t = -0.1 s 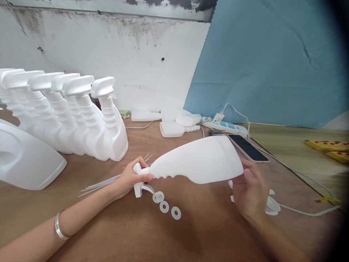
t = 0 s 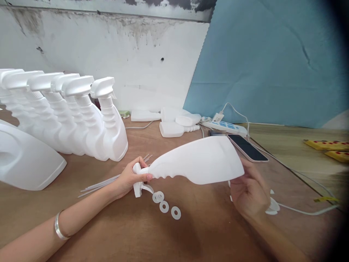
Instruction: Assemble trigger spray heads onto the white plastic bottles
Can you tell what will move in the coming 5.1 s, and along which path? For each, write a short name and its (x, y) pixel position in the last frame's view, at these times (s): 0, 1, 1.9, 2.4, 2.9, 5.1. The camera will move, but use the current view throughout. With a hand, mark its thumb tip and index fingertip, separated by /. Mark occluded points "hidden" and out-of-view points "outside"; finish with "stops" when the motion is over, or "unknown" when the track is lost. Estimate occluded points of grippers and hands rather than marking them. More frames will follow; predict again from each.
white plastic bottle: (200, 160) (205, 166) (200, 160) (198, 167) (198, 170) (188, 199)
white trigger spray head: (139, 180) (139, 182) (138, 183) (138, 184) (138, 185) (149, 107)
left hand: (154, 176)/(144, 169) (154, 180)/(145, 171) (154, 178)/(146, 173) (155, 182)/(147, 174) (156, 184)/(147, 176) (159, 96)/(163, 110)
right hand: (237, 173)/(236, 157) (232, 174)/(241, 172) (235, 167)/(232, 162) (234, 165)/(229, 155) (233, 165)/(224, 159) unknown

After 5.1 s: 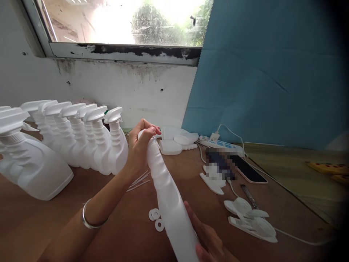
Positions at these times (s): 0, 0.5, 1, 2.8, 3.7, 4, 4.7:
white plastic bottle: (172, 207) (171, 210) (172, 209) (57, 172) (71, 173) stops
white trigger spray head: (145, 135) (141, 136) (156, 132) (27, 130) hidden hidden hidden
left hand: (152, 129)/(155, 137) (151, 127)/(148, 138) (175, 143)/(166, 136) (56, 145)/(14, 132) unknown

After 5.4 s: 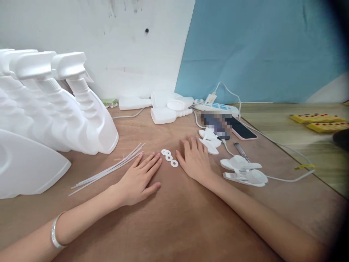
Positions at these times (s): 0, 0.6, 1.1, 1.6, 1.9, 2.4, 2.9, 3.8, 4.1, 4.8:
white trigger spray head: (209, 146) (183, 139) (178, 140) (166, 157) (159, 167) stops
white ring washer: (167, 153) (167, 153) (167, 153) hidden hidden hidden hidden (167, 160) (158, 163) (158, 163)
right hand: (179, 151)/(183, 141) (182, 151)/(172, 145) (181, 147)/(176, 144) (174, 158)/(171, 155) (168, 165)/(162, 162) (172, 158)/(164, 151) (172, 156)/(166, 156) (170, 163)/(170, 162) (163, 166)/(159, 164) (161, 172)/(161, 168)

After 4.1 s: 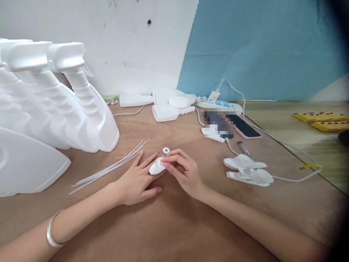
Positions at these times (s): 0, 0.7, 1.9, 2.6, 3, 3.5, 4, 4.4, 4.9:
white trigger spray head: (159, 166) (159, 165) (156, 177) (158, 181) (158, 181) (158, 177) (166, 188) (164, 183) (165, 180)
white ring washer: (161, 162) (161, 162) (157, 175) (159, 177) (159, 178) (160, 176) (168, 190) hidden hidden
left hand: (160, 189)/(172, 167) (160, 189)/(169, 171) (156, 184)/(159, 176) (159, 187)/(161, 179) (160, 185)/(160, 180) (160, 186)/(161, 176) (161, 203)/(167, 188) (157, 194)/(166, 184) (154, 190)/(164, 183)
right hand: (166, 165)/(162, 163) (164, 171)/(164, 167) (162, 183)/(160, 179) (163, 185)/(159, 183) (163, 186)/(161, 183) (162, 183)/(164, 173) (171, 150)/(168, 150) (143, 153)/(138, 152) (156, 148)/(150, 149)

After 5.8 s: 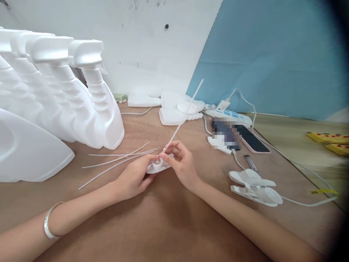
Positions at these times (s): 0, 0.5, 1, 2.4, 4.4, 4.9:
white trigger spray head: (158, 166) (158, 167) (158, 167) (156, 169) (162, 173) (144, 160)
thin white dip tube: (184, 118) (192, 119) (192, 122) (163, 116) (172, 139) hidden
white plastic bottle: (189, 106) (189, 106) (189, 106) (189, 106) hidden (211, 133)
left hand: (151, 174)/(159, 162) (150, 175)/(159, 162) (150, 175)/(157, 161) (150, 176)/(159, 168) (155, 180)/(160, 169) (148, 156)/(143, 147)
right hand: (161, 154)/(167, 150) (161, 156)/(165, 155) (161, 157)/(163, 160) (162, 162)/(161, 168) unknown

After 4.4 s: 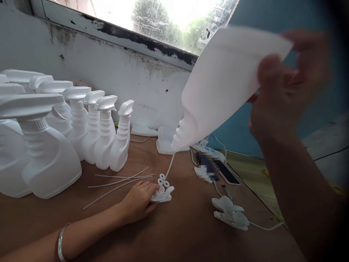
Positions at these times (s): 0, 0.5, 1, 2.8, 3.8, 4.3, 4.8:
white trigger spray head: (162, 194) (150, 182) (139, 191) (133, 185) (134, 188) (134, 179) (134, 157)
white plastic bottle: (226, 84) (197, 164) (192, 178) (195, 190) (186, 190) (187, 188) (190, 214)
left hand: (156, 200)/(161, 191) (153, 178)/(148, 170) (146, 177)/(144, 180) (143, 177)/(140, 178) (146, 180)/(140, 185) (141, 176)/(140, 175) (157, 163)/(157, 159)
right hand: (274, 58)/(265, 42) (227, 169)/(228, 168) unknown

